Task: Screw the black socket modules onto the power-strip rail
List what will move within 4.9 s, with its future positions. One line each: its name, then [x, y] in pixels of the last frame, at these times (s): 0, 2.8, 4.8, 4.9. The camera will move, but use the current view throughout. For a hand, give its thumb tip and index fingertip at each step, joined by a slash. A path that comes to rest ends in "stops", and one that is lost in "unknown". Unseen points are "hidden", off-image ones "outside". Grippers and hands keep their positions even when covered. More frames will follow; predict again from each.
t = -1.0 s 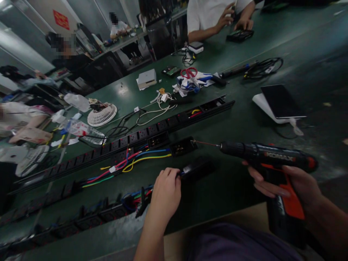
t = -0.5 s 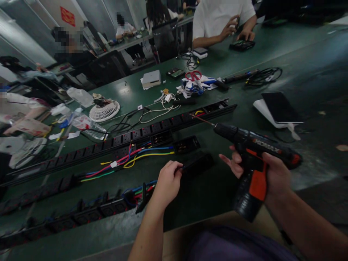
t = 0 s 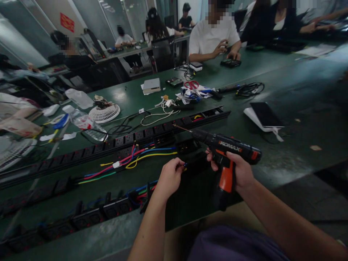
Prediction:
left hand: [181, 167]/[185, 167] [183, 168]/[191, 164] [186, 174]/[188, 177] [188, 178]/[190, 180]

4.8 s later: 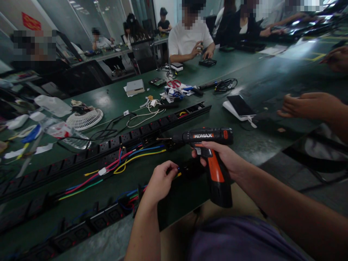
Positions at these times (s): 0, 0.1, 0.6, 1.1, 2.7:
right hand: [201, 143]/[195, 150] [200, 145]/[195, 150] [203, 144]/[196, 149] [208, 142]/[200, 148] [198, 144]/[194, 151]

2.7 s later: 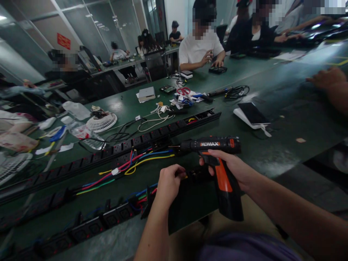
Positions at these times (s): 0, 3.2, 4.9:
left hand: [182, 174]/[185, 173] [197, 163]/[193, 161] [182, 180]/[182, 172]

